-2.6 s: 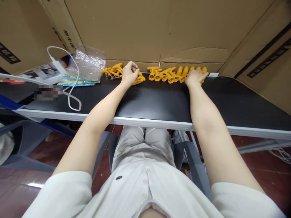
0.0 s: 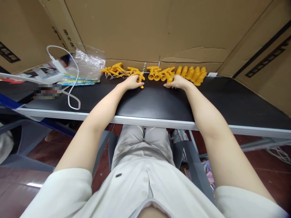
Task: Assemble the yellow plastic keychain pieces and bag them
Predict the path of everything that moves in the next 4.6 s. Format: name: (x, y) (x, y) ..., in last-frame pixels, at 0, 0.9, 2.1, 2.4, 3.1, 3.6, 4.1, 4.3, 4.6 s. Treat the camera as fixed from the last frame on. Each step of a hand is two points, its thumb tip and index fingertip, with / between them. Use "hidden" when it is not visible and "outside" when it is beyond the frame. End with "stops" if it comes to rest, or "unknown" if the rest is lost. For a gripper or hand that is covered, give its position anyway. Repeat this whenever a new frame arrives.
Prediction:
yellow plastic sleeve: (170, 81) (166, 81) (157, 76) stops
left hand: (142, 85)/(139, 83) (143, 85)/(141, 85) (141, 80)/(143, 75) (141, 81)/(142, 75) (141, 80)/(142, 73) stops
right hand: (164, 86)/(167, 84) (166, 86)/(166, 81) (153, 80)/(153, 75) (154, 82)/(156, 73) (156, 65)/(157, 79) (158, 68)/(155, 81) (158, 64)/(155, 81) (157, 63)/(155, 81) (155, 71)/(157, 76)

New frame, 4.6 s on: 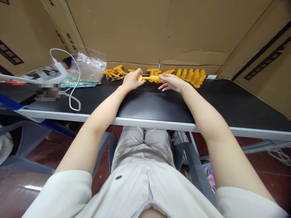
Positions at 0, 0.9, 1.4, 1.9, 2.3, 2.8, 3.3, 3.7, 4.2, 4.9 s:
yellow T-handle corkscrew: (144, 78) (152, 71) (160, 68) (161, 67) (150, 65) (149, 68) (152, 69) (147, 72) stops
yellow plastic sleeve: (155, 79) (163, 70) (171, 67) (171, 68) (156, 69) hidden hidden hidden hidden hidden
stack of clear plastic bags with colorful headers: (88, 70) (88, 70) (88, 70) (88, 70) (88, 70) (88, 70) (88, 70) (88, 70) (89, 66) (86, 59)
left hand: (143, 82)/(143, 74) (140, 81)/(142, 66) (140, 87)/(138, 82) (140, 87)/(138, 84) (141, 87)/(141, 83) (141, 88)/(141, 84) (137, 81)/(136, 83) (103, 82)/(97, 75) (96, 83)/(95, 76) (90, 70)/(86, 63)
right hand: (155, 73)/(157, 78) (159, 66)/(166, 66) (162, 63)/(166, 61) (157, 67)/(161, 62) (149, 71)/(149, 66) (148, 77)/(144, 76) (148, 78)/(145, 77) stops

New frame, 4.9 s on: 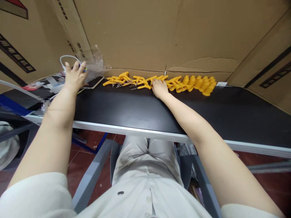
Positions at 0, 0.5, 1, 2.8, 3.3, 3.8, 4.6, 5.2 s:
yellow T-handle corkscrew: (141, 82) (141, 82) (141, 82) (141, 82) (134, 79) (133, 69) (139, 72) (142, 75)
yellow plastic sleeve: (210, 89) (210, 89) (210, 89) (207, 92) hidden hidden (169, 90) (161, 90)
stack of clear plastic bags with colorful headers: (92, 68) (91, 68) (92, 69) (92, 76) stops
left hand: (96, 77)/(92, 70) (98, 76)/(87, 69) (94, 75)/(85, 69) (135, 74)/(135, 71) (139, 86)/(140, 84) (137, 67)/(139, 68) (143, 69)/(144, 70) (141, 63)/(145, 66)
right hand: (154, 85)/(152, 83) (155, 85)/(152, 82) (155, 86)/(152, 83) (201, 85)/(207, 87) unknown

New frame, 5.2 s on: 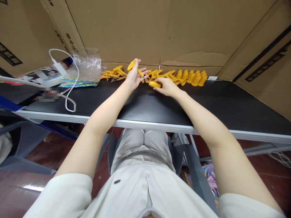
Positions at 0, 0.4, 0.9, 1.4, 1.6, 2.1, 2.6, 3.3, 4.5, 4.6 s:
yellow T-handle corkscrew: (136, 68) (145, 70) (147, 80) stops
yellow plastic sleeve: (156, 84) (157, 81) (160, 80) (157, 80) stops
left hand: (135, 56)/(139, 59) (143, 58)/(147, 62) (148, 84)/(149, 78) (143, 85)/(145, 80) (144, 85)/(145, 79) (143, 85)/(145, 80) (144, 86)/(146, 80) (146, 84)/(146, 78) stops
right hand: (153, 89)/(152, 86) (152, 86)/(154, 83) (157, 85)/(157, 79) (155, 85)/(158, 79) (155, 77)/(160, 83) (155, 80)/(160, 80) (156, 72)/(161, 84) (160, 69)/(161, 82) (159, 81)/(163, 78) (158, 80)/(163, 78)

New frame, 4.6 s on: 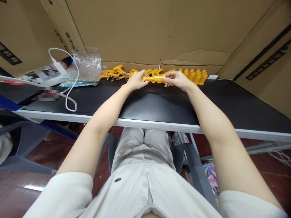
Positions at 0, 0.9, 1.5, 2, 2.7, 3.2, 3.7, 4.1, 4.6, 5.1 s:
yellow T-handle corkscrew: (147, 79) (147, 78) (148, 78) (171, 57) (171, 72) (171, 73) (171, 73) (171, 73) hidden hidden
yellow plastic sleeve: (158, 79) (159, 79) (160, 78) (182, 62) (176, 77) (177, 80) (177, 80) hidden hidden hidden
yellow T-handle corkscrew: hidden hidden hidden hidden hidden hidden hidden (140, 78) (139, 82) (139, 67)
yellow plastic sleeve: hidden hidden hidden hidden (197, 79) (194, 81) (193, 82) (174, 85) (166, 85) (161, 83)
left hand: (147, 83)/(147, 77) (147, 83)/(147, 78) (148, 83)/(149, 76) (147, 83)/(151, 75) (148, 85)/(150, 86) (148, 85)/(150, 86) (149, 85)/(150, 87) (136, 81)/(139, 80) (136, 84)/(137, 79) (138, 71)/(140, 69)
right hand: (158, 79)/(164, 77) (159, 69)/(163, 78) (161, 71)/(164, 77) (183, 56)/(181, 62) (171, 77)/(172, 71) (191, 81)/(194, 72) (191, 83)/(193, 76) (169, 82)/(171, 79) (163, 83)/(163, 79) (158, 89)/(160, 84)

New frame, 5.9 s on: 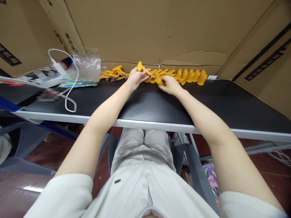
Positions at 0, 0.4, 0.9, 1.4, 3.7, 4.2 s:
yellow T-handle corkscrew: (144, 70) (148, 72) (147, 77) (147, 77) (145, 80) (145, 79)
left hand: (148, 74)/(149, 68) (152, 75)/(152, 70) (149, 76)/(148, 74) (143, 81)/(146, 75) (141, 85)/(144, 80) (142, 85)/(144, 79)
right hand: (158, 87)/(158, 84) (156, 86)/(157, 84) (157, 83)/(157, 78) (155, 83)/(156, 74) unknown

